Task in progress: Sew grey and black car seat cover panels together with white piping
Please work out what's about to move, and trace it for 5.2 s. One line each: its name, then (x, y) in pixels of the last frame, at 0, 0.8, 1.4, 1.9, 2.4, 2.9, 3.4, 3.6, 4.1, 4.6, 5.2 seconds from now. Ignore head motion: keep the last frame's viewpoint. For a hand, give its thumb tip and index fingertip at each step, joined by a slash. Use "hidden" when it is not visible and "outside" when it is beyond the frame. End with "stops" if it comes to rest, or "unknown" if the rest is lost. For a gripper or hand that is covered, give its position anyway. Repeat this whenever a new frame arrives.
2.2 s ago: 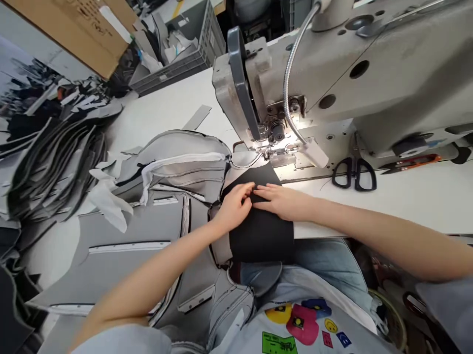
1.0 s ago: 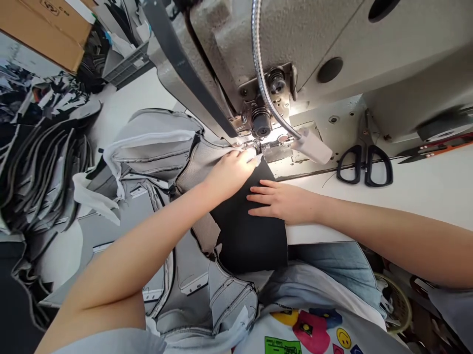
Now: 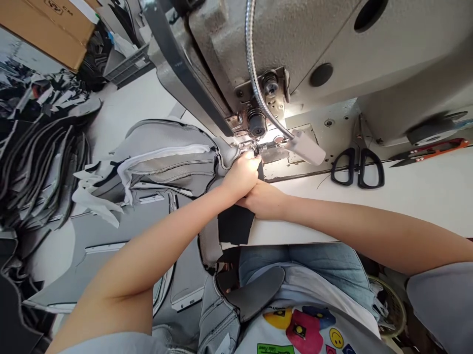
grey and black car seat cover: (170, 216) (154, 234) (158, 238) (163, 234) (173, 227) (183, 218) (185, 213) (184, 216) (192, 215) (179, 236) (188, 217)
left hand: (250, 168)/(259, 167) (195, 186)/(207, 170) (235, 212)/(246, 207) unknown
right hand: (249, 207)/(228, 200) (253, 214)/(232, 209) (240, 183)/(243, 185) (235, 204)/(231, 202) (251, 227)/(246, 221) (249, 231)/(246, 225) (251, 219)/(251, 212) (251, 215)/(252, 211) (262, 226)/(260, 214) (196, 231)/(196, 257) (259, 223)/(247, 213)

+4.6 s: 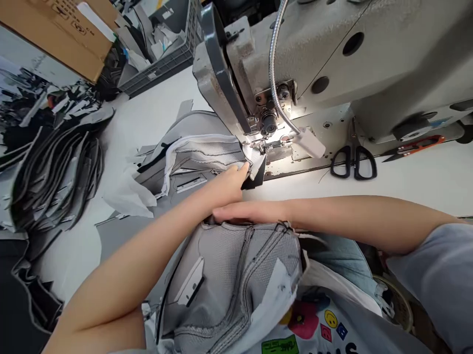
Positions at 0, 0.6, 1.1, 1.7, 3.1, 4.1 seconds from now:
grey and black car seat cover: (200, 221) (204, 208) (196, 214) (202, 211) (216, 206) (213, 203)
left hand: (240, 191)/(248, 171) (243, 180)/(248, 179) (248, 173)/(248, 180) (252, 173)/(255, 176) (257, 161)/(260, 162) (256, 155)/(258, 161)
right hand: (218, 212)/(217, 237) (267, 213)/(255, 205) (249, 250)/(228, 244) (268, 193)/(258, 187) (271, 170)/(264, 165) (267, 168)/(265, 157)

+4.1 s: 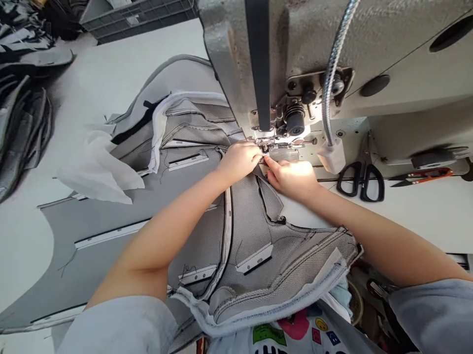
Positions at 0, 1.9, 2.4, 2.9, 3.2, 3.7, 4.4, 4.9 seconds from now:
grey and black car seat cover: (200, 202) (157, 237) (160, 244) (62, 226) (170, 180) (150, 171) (153, 182) (152, 183)
left hand: (257, 153)/(258, 159) (155, 234)/(146, 230) (157, 258)/(144, 254) (16, 71)/outside (184, 103)/(181, 86) (123, 180)/(84, 138) (109, 147)/(104, 150) (124, 185)/(117, 189)
right hand: (269, 171)/(267, 156) (176, 162)/(170, 147) (191, 150)/(190, 141) (185, 224)/(194, 222) (219, 204)/(203, 179) (203, 195)/(182, 172) (192, 185)/(196, 144) (209, 160)/(200, 156)

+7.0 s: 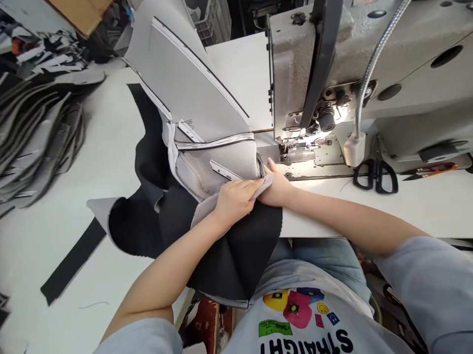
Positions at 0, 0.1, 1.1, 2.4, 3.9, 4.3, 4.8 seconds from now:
grey and black car seat cover: (200, 172) (201, 171) (221, 155) (224, 151) (219, 146) (224, 145) (227, 136)
left hand: (253, 188)/(263, 180) (253, 188)/(263, 180) (276, 169)/(281, 164) (288, 172)/(283, 172) (285, 164)/(287, 158) (269, 185)/(279, 167) (279, 179)/(285, 156)
right hand: (250, 193)/(242, 179) (265, 220)/(255, 199) (280, 197)/(270, 186) (283, 195)/(275, 189) (277, 198)/(265, 191) (260, 226)/(254, 224) (256, 227)/(253, 203)

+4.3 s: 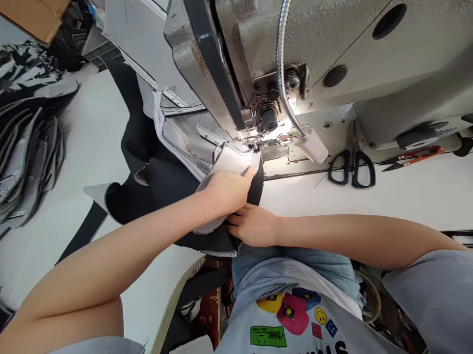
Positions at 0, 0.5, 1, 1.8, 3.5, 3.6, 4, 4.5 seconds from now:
grey and black car seat cover: (181, 152) (182, 142) (180, 133) (177, 133) (116, 209) (120, 207) (146, 196) (154, 189)
left hand: (237, 189)/(250, 168) (248, 181)/(256, 155) (245, 186)/(252, 161) (245, 182)/(254, 163) (247, 255)/(247, 261) (252, 189)/(259, 187) (243, 172)/(247, 171) (248, 163)/(247, 168)
right hand: (233, 232)/(229, 229) (225, 235)/(224, 208) (248, 208)/(241, 200) (260, 195)/(250, 187) (244, 199)/(237, 189) (237, 200)/(239, 192) (254, 204)/(245, 196) (260, 191)/(252, 184)

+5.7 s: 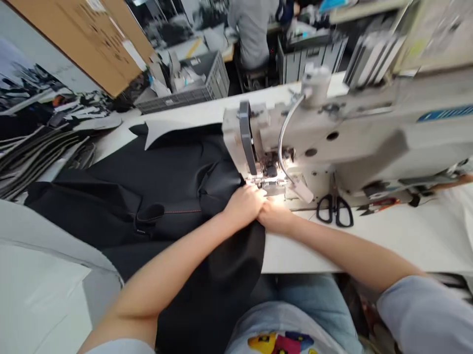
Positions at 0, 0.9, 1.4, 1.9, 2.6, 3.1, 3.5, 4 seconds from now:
grey and black car seat cover: (155, 216) (141, 210) (154, 215) (159, 216) (167, 213) (174, 211) (177, 213) (167, 220)
left hand: (264, 201)/(263, 202) (245, 210)/(241, 213) unknown
right hand: (257, 215)/(252, 210) (263, 192)/(260, 191) (264, 191)/(259, 189) (261, 191)/(261, 189) (264, 204)/(263, 205) (264, 215)/(253, 207) (265, 209)/(258, 202) (266, 209)/(257, 199)

